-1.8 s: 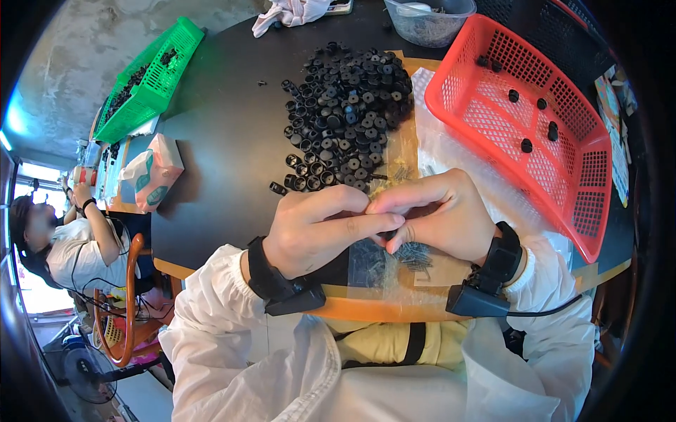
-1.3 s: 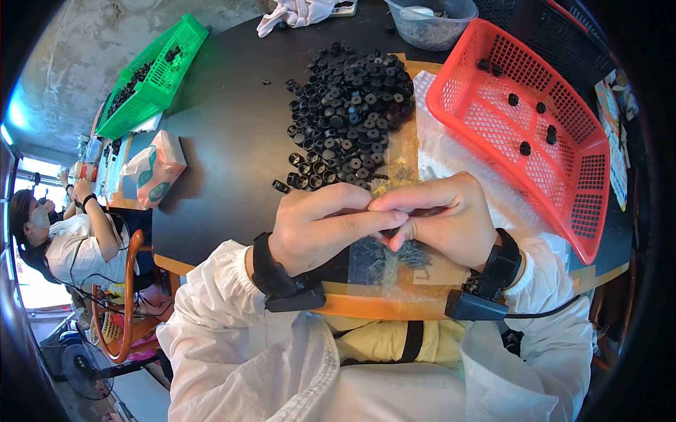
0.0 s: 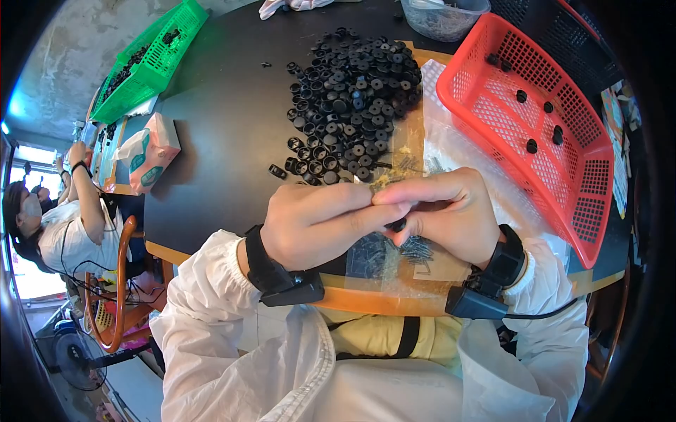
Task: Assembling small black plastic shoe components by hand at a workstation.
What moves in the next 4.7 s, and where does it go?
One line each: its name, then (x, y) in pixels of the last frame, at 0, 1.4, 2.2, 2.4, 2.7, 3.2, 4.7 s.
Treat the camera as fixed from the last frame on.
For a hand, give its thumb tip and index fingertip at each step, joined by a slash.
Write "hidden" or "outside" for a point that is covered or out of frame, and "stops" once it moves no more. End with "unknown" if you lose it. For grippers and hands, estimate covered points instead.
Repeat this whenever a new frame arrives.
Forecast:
black plastic cap assembly: (396, 224) (390, 225) (389, 233) (389, 234) (397, 238) (405, 251) (536, 151)
left hand: (378, 219)/(393, 208) (364, 220)/(387, 200) (364, 234)/(398, 212) (375, 224)/(399, 196) (386, 247)/(407, 221) (398, 263)/(397, 242) (351, 193)/(362, 185)
right hand: (398, 226)/(373, 198) (393, 233)/(372, 201) (401, 232)/(376, 216) (395, 241)/(364, 172) (401, 248)/(371, 174) (393, 270)/(376, 188) (389, 190)/(374, 171)

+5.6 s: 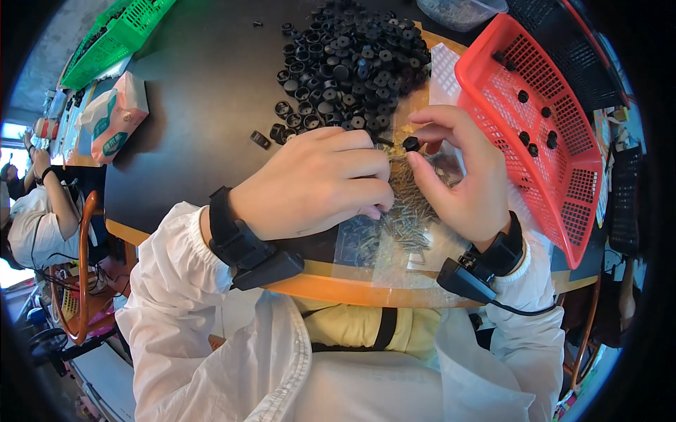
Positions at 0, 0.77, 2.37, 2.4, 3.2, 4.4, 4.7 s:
black plastic round base: (411, 143) (410, 155) (403, 160) (403, 159) (399, 162) (385, 172) (384, 175)
left hand: (372, 215)/(376, 203) (371, 171)/(378, 156) (335, 172)/(348, 152) (335, 169)/(347, 150) (293, 168)/(281, 132) (362, 185)/(366, 148) (364, 184)/(373, 152)
right hand: (413, 156)/(414, 128) (413, 170)/(414, 140) (409, 176)/(404, 148) (409, 176)/(404, 148) (404, 177)/(402, 149) (395, 185)/(396, 157) (394, 189)/(395, 161)

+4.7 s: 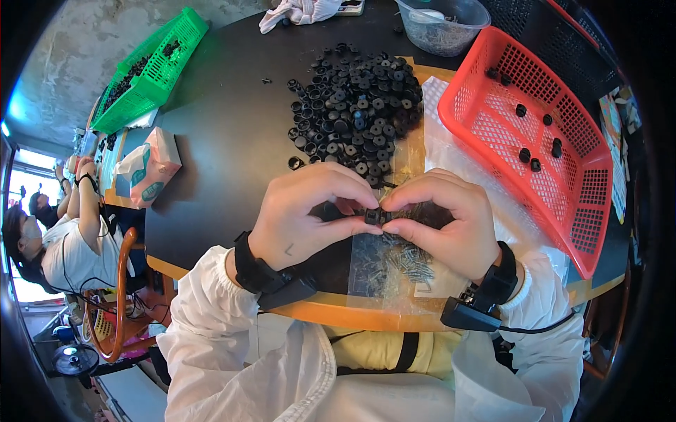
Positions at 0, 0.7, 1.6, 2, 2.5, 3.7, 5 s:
black plastic round base: (383, 216) (385, 218) (381, 227) (385, 239) (391, 252) (500, 99) (542, 149)
black plastic cap: (372, 216) (375, 218) (377, 227) (382, 239) (389, 253) hidden hidden
left hand: (367, 225)/(370, 198) (375, 226)/(371, 200) (375, 237)/(374, 210) (372, 266)/(386, 221) (387, 260)/(390, 240) (319, 211)/(314, 190) (370, 231)/(373, 221)
right hand: (394, 227)/(392, 203) (390, 230)/(392, 208) (385, 240)/(381, 200) (389, 264)/(381, 224) (394, 257)/(383, 233) (499, 134)/(497, 93) (403, 205)/(401, 179)

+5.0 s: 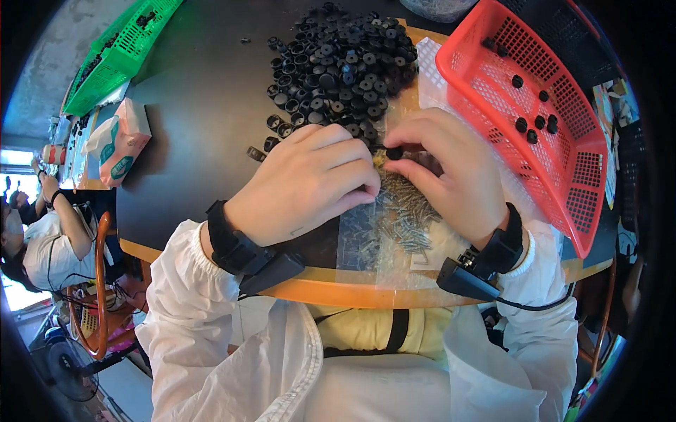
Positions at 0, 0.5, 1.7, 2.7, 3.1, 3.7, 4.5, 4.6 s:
black plastic round base: (394, 153) (380, 171) (394, 187) (396, 160) (381, 177) (373, 181) (379, 173) (380, 174)
black plastic cap: hidden hidden hidden (318, 174) (351, 184) (355, 180) (363, 171) (362, 171)
left hand: (359, 198)/(364, 187) (352, 169)/(353, 156) (366, 190)/(375, 173) (302, 186)/(305, 160) (338, 195)/(343, 168) (337, 190)/(344, 160) (353, 185)/(360, 149) (351, 183)/(360, 146)
right hand: (397, 170)/(396, 141) (392, 184)/(390, 166) (396, 202)/(399, 173) (402, 174)/(401, 146) (392, 192)/(388, 161) (384, 195)/(380, 167) (390, 187)/(387, 159) (391, 187)/(385, 157)

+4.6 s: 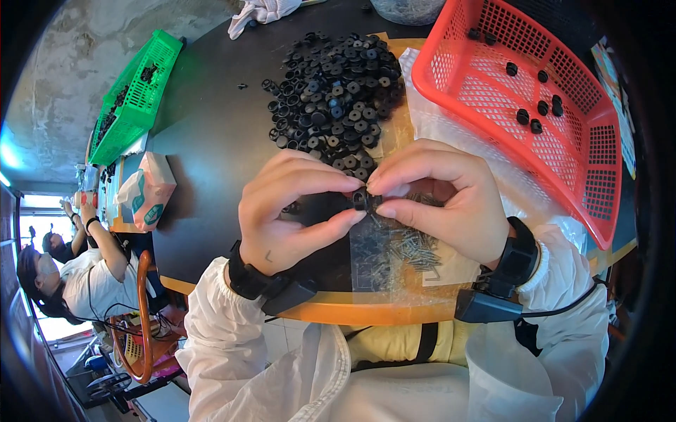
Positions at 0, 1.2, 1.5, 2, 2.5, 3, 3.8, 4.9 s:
black plastic round base: (375, 202) (378, 211) (381, 219) (387, 239) (410, 201) (461, 41) stops
black plastic cap: (360, 200) (368, 211) (372, 220) (381, 242) hidden hidden hidden hidden
black plastic round base: hidden hidden hidden hidden hidden hidden (379, 161) (377, 179)
left hand: (352, 212)/(351, 179) (360, 222)/(363, 193) (372, 234)/(373, 203) (371, 235)/(377, 229) (378, 219)/(375, 205) (311, 194)/(322, 188) (357, 208)/(358, 197) (358, 193)/(358, 179)
right hand: (385, 214)/(374, 187) (381, 227)/(365, 197) (381, 233)/(364, 210) (393, 245)/(369, 228) (410, 221)/(399, 186) (405, 182)/(375, 159) (399, 172)/(386, 148) (390, 190)/(371, 160)

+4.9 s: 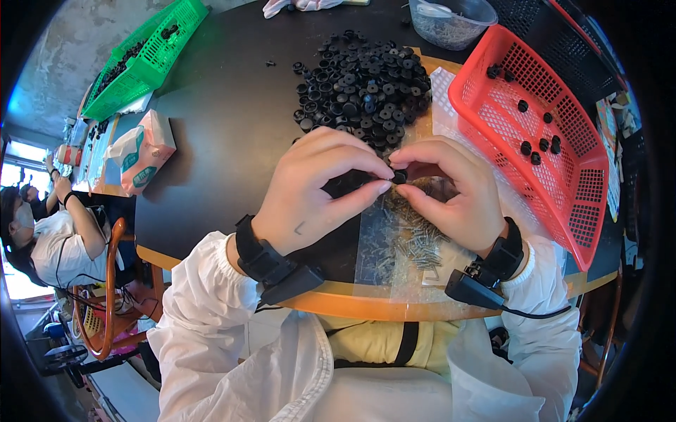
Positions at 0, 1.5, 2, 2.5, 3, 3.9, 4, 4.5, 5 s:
black plastic round base: (398, 176) (411, 169) (419, 160) (404, 175) (402, 179) (397, 184) (397, 184) (397, 190) (396, 190)
left hand: (377, 186)/(381, 172) (352, 170)/(371, 149) (337, 191)/(364, 177) (381, 194)/(391, 164) (378, 195)/(385, 159) (384, 208)/(378, 169) (384, 209)/(378, 169) stops
right hand: (407, 189)/(398, 157) (411, 190)/(413, 152) (422, 167)/(412, 146) (409, 190)/(408, 160) (406, 195)/(408, 167) (399, 197)/(401, 172) (399, 196)/(401, 171) (403, 204)/(405, 182) (403, 209)/(404, 183)

